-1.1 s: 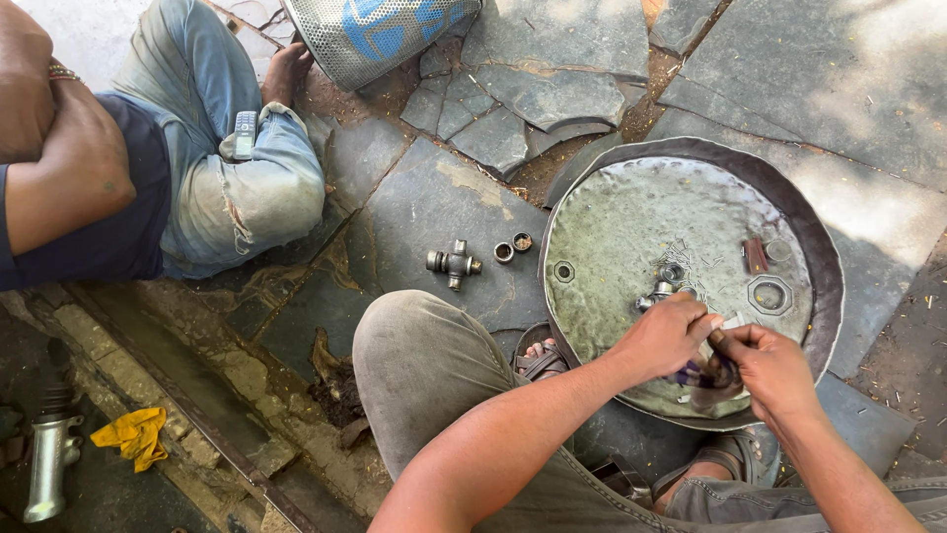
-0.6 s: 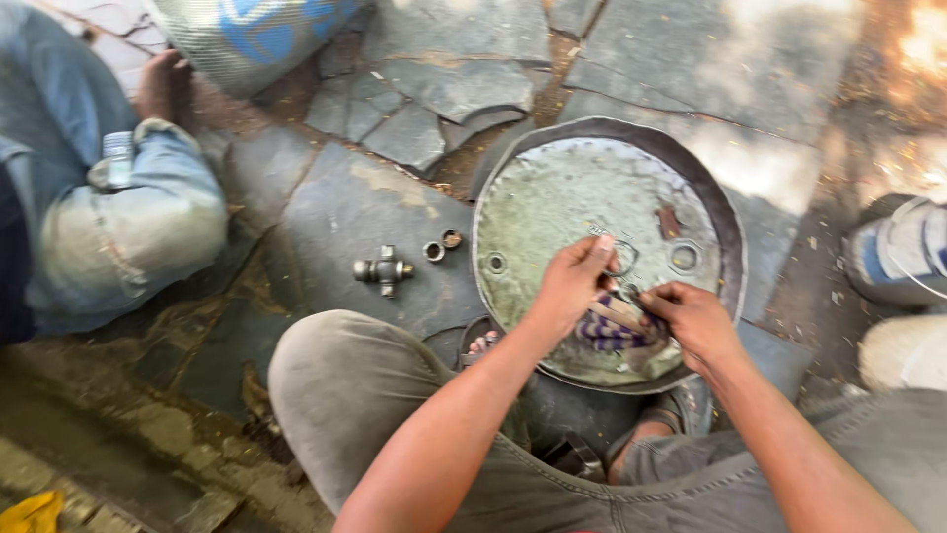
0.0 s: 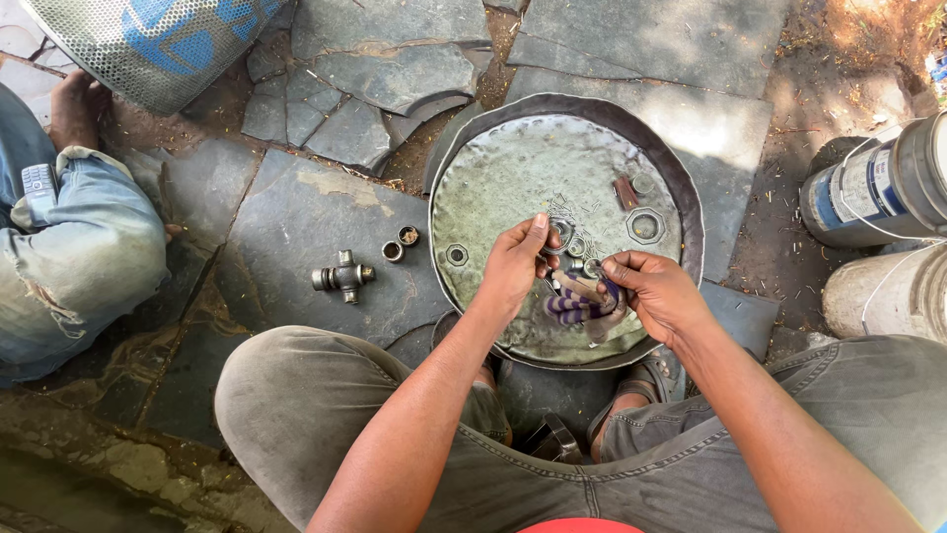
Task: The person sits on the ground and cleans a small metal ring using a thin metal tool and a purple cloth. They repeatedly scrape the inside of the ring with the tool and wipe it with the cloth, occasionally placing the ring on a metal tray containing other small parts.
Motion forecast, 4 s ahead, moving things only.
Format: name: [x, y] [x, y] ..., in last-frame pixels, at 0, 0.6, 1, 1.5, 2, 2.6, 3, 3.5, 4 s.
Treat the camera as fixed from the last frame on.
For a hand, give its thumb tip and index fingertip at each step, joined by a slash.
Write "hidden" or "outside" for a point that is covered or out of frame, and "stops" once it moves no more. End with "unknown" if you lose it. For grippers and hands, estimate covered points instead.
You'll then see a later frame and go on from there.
small metal ring: [556, 235] [601, 294] [600, 295] [578, 270] [564, 245] [580, 261] [581, 273] [581, 264] [576, 254]
purple and brown striped cloth: [583, 299] [618, 291] [588, 311] [591, 253] [635, 241] [588, 273] [590, 291] [608, 259] [572, 275]
left hand: [541, 216]/[553, 245] [595, 271]/[616, 272] [598, 277]/[601, 296] [572, 246]/[579, 273] [556, 225]/[564, 254] [577, 248]/[575, 270] [583, 258]/[576, 281] [582, 246]/[574, 269] [574, 242]/[573, 269]
right hand: [609, 263]/[604, 267] [644, 241]/[636, 242] [638, 236]/[621, 240] [629, 246]/[627, 251] [694, 230]/[684, 228] [605, 274]/[602, 250] [603, 277]/[600, 275] [632, 249]/[634, 243] [616, 278]/[616, 260]

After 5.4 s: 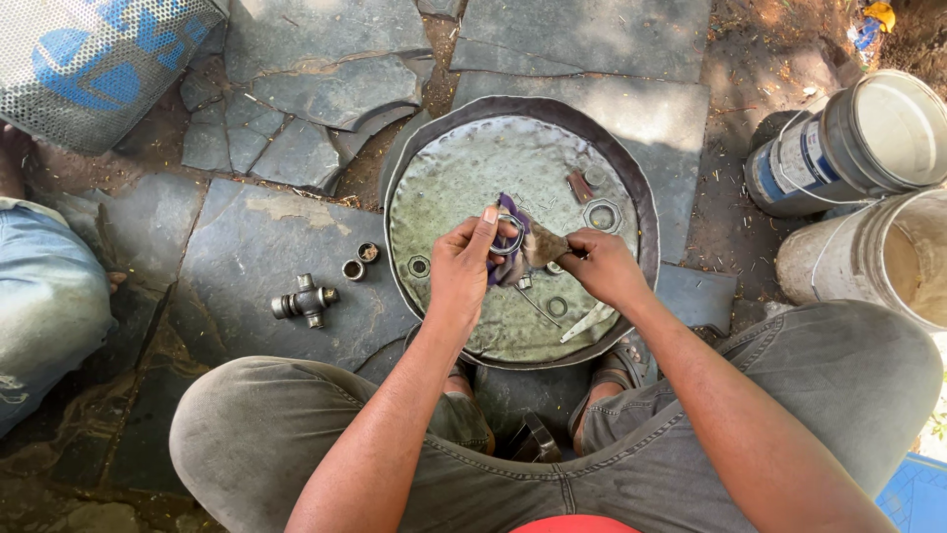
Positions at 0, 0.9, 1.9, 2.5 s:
small metal ring: [505, 234] [557, 330] [556, 347] [557, 353]
purple and brown striped cloth: [525, 247] [595, 347] [572, 380] [571, 394]
left hand: [489, 212]/[512, 232] [548, 318]/[560, 323] [556, 320]/[539, 344] [560, 327]/[548, 351]
right hand: [561, 259]/[563, 255] [655, 333]/[673, 347] [576, 371]/[577, 357] [563, 380]/[563, 366]

